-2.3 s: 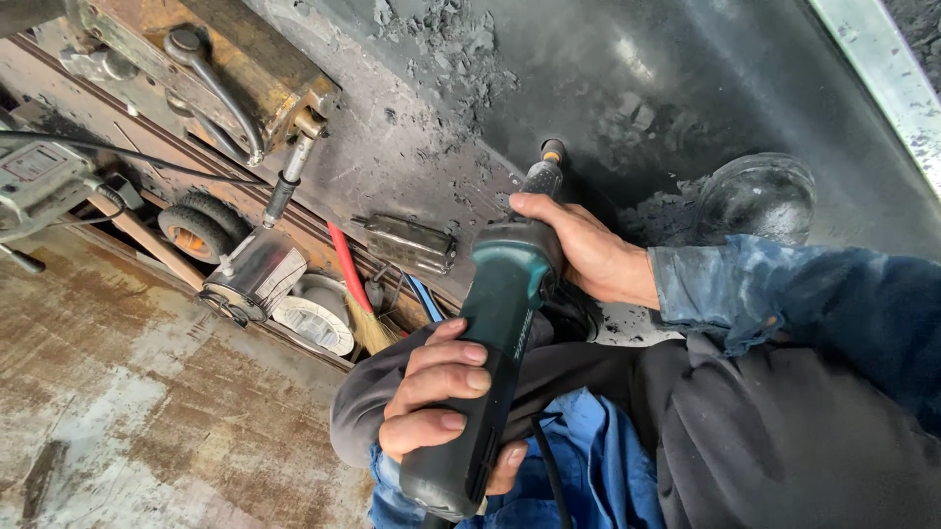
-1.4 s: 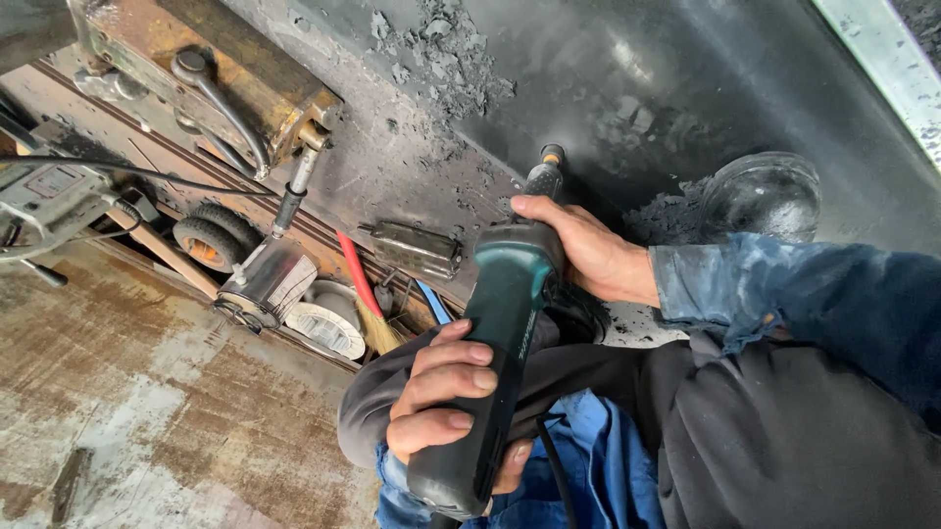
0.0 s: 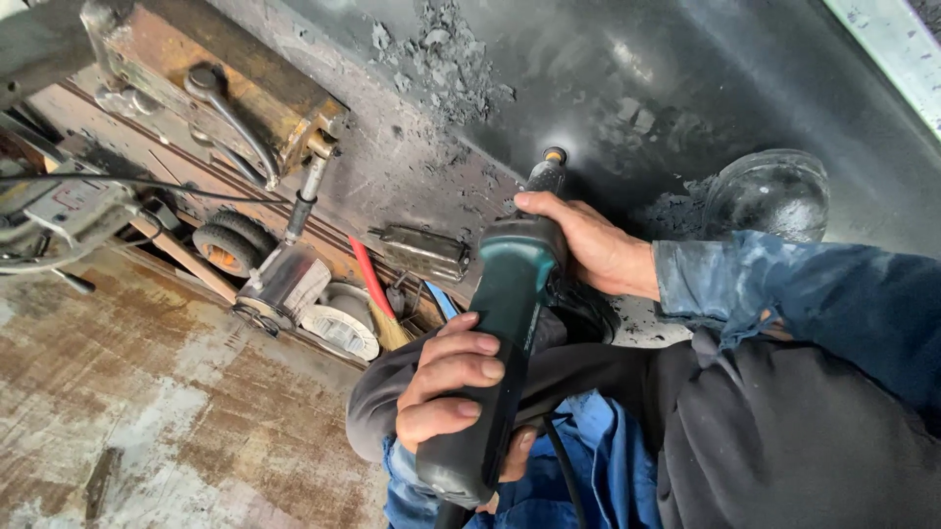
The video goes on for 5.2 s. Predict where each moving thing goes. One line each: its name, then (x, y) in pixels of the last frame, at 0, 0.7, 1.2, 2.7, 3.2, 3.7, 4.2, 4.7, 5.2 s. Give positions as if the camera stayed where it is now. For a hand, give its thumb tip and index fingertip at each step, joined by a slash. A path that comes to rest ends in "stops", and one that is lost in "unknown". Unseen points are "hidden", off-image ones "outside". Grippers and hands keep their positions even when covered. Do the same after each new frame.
teal and black Makita die grinder: (507, 309) (467, 369) (453, 402) (748, 489) (745, 467) (739, 459) stops
left hand: (538, 428)/(465, 405) (459, 516)/(415, 500) (366, 488)/(361, 499) outside outside outside outside stops
right hand: (524, 197)/(511, 226) (499, 232)/(490, 258) (623, 228)/(592, 256) (733, 355)/(711, 370) (726, 339)/(711, 358) stops

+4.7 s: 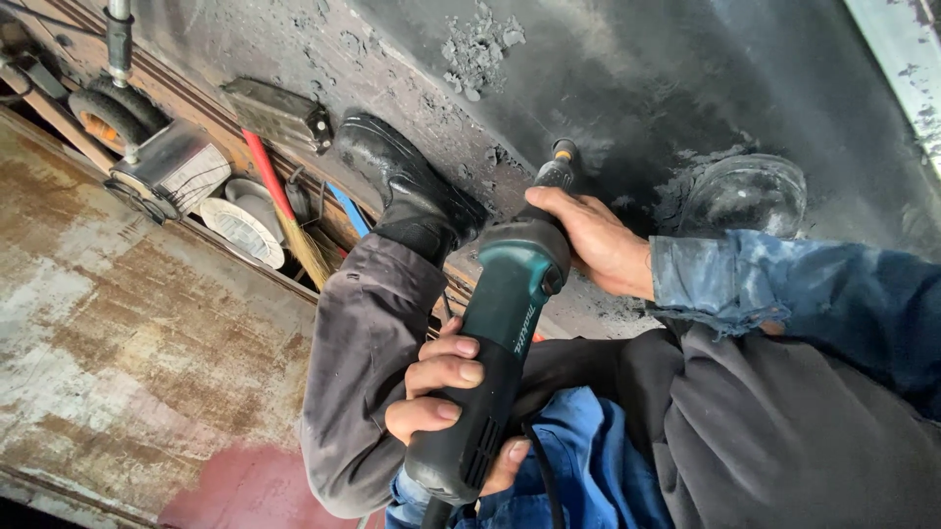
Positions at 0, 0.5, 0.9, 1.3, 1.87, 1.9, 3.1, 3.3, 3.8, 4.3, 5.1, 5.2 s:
teal and black Makita die grinder: (503, 313) (505, 311) (510, 306) (508, 307) (442, 441) (439, 442) (495, 433) (556, 473) (686, 507) (681, 461) (688, 449) (688, 449)
left hand: (526, 440)/(445, 408) (530, 439)/(449, 408) (535, 427)/(455, 398) (537, 431)/(455, 402) outside outside outside outside outside outside outside outside
right hand: (535, 191)/(524, 218) (536, 189)/(525, 217) (539, 183)/(527, 212) (538, 187)/(524, 215) (504, 230)/(479, 249) (514, 228)/(484, 248) (694, 314)/(686, 291) (832, 303)/(822, 290) (734, 391)/(705, 406) (702, 355)/(674, 375) (702, 346)/(678, 360) (702, 345)/(679, 359)

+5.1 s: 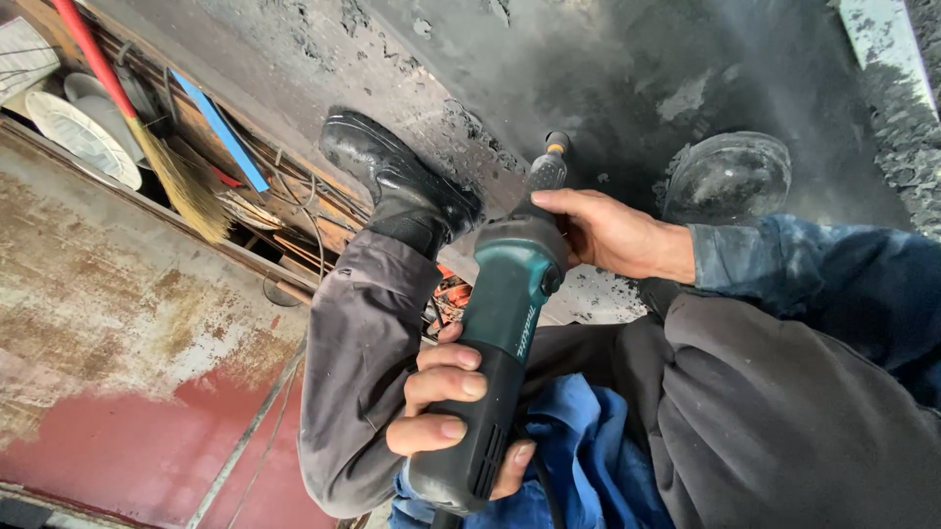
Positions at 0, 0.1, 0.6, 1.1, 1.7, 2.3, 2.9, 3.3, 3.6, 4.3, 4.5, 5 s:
teal and black Makita die grinder: (500, 310) (500, 311) (501, 310) (506, 308) (503, 309) (507, 306) (384, 439) (412, 391) (430, 411) (543, 454) (586, 479) (657, 499)
left hand: (529, 441)/(446, 427) (533, 441)/(449, 427) (532, 440)/(450, 423) (536, 437)/(455, 421) (534, 437)/(453, 420) (536, 437)/(459, 420) outside outside (314, 482)/(307, 476) outside/(411, 519) outside outside
right hand: (542, 195)/(522, 224) (542, 195)/(523, 223) (542, 195)/(522, 222) (545, 195)/(525, 221) (543, 193)/(522, 220) (546, 195)/(524, 222) (486, 211)/(451, 242) (639, 206)/(583, 175) (706, 324)/(668, 315) (733, 406)/(707, 399) (730, 438)/(704, 397) (705, 468)/(655, 387)

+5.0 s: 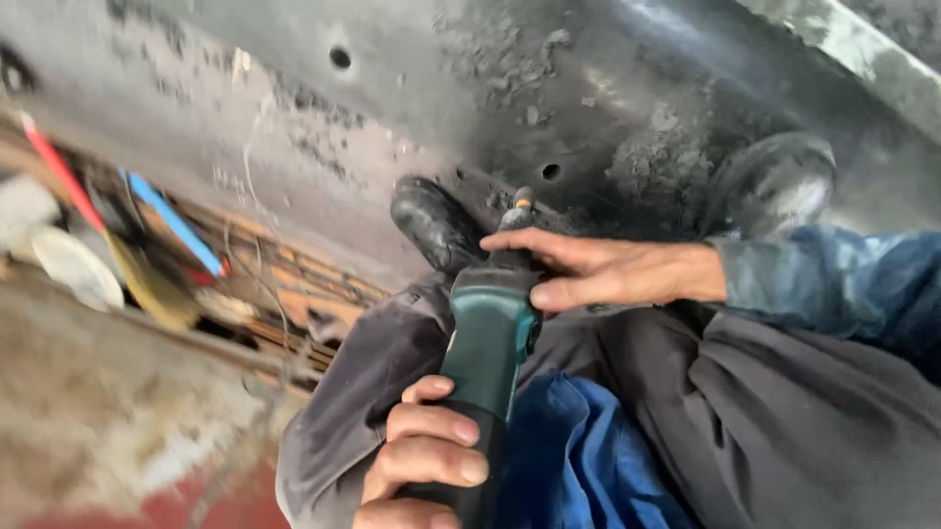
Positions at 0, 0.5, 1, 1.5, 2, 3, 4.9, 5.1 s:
teal and black Makita die grinder: (482, 357) (508, 364) (520, 325) (526, 308) (526, 303) (523, 300) (366, 363) (425, 367)
left hand: (434, 523)/(434, 506) (524, 518)/(474, 503) (585, 468)/(488, 449) (590, 434)/(497, 420) (587, 425)/(497, 412) (584, 422)/(493, 407) outside (324, 516)/(315, 498)
right hand: (538, 299)/(485, 247) (547, 282)/(511, 264) (556, 242)/(521, 235) (560, 225)/(526, 221) (560, 223)/(527, 218) (558, 224)/(525, 219) (784, 87)/(780, 112) (805, 196)/(797, 205)

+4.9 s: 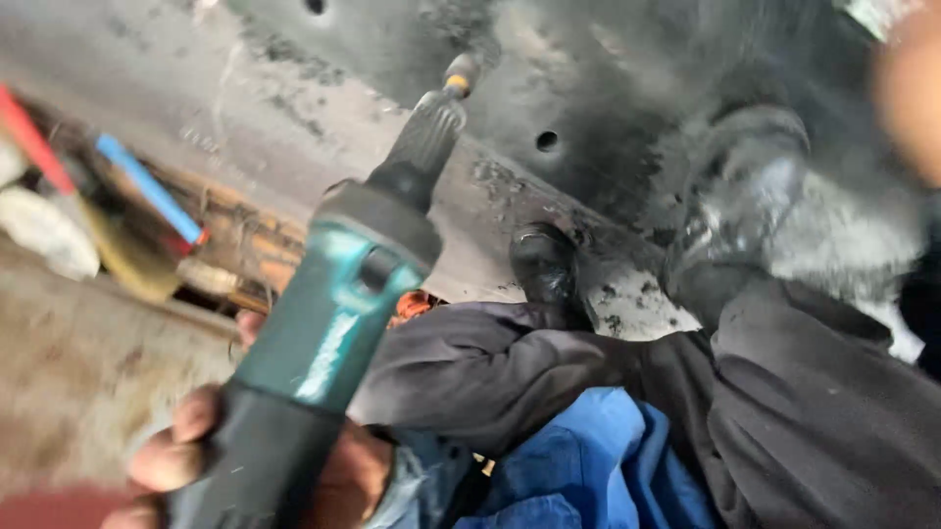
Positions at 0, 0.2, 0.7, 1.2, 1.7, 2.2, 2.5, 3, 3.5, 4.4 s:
teal and black Makita die grinder: (326, 335) (396, 341) (454, 422) (572, 369) (753, 471) (745, 429) (762, 411) (758, 400) stops
left hand: outside (277, 498)/(266, 480) outside/(310, 499) (495, 501)/(486, 495) outside outside outside outside/(801, 521) (886, 528)/(798, 514) (894, 528)/(816, 512)
right hand: (817, 40)/(807, 70) (828, 167)/(816, 177) (869, 313)/(860, 307) (709, 317)/(689, 287) (788, 360)/(717, 365) (730, 299)/(704, 322) (729, 297)/(710, 323) (728, 291)/(709, 315) stops

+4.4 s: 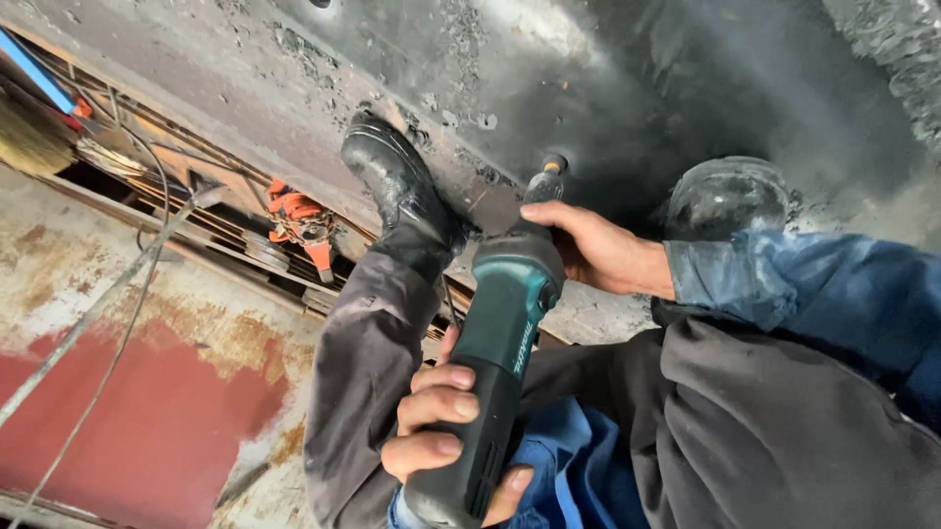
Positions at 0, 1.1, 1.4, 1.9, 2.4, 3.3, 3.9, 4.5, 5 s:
teal and black Makita die grinder: (498, 323) (330, 414) (376, 394) (428, 504) (622, 518) (687, 479) (703, 456) stops
left hand: (533, 464)/(447, 440) outside (308, 528)/(249, 489) outside outside outside outside outside outside
right hand: (531, 209)/(518, 237) (686, 75)/(656, 48) (737, 226)/(729, 204) (783, 422)/(776, 413) (704, 393)/(689, 366) (703, 366)/(678, 389) (702, 353)/(683, 372) (706, 352)/(685, 367) (707, 351)/(686, 365)

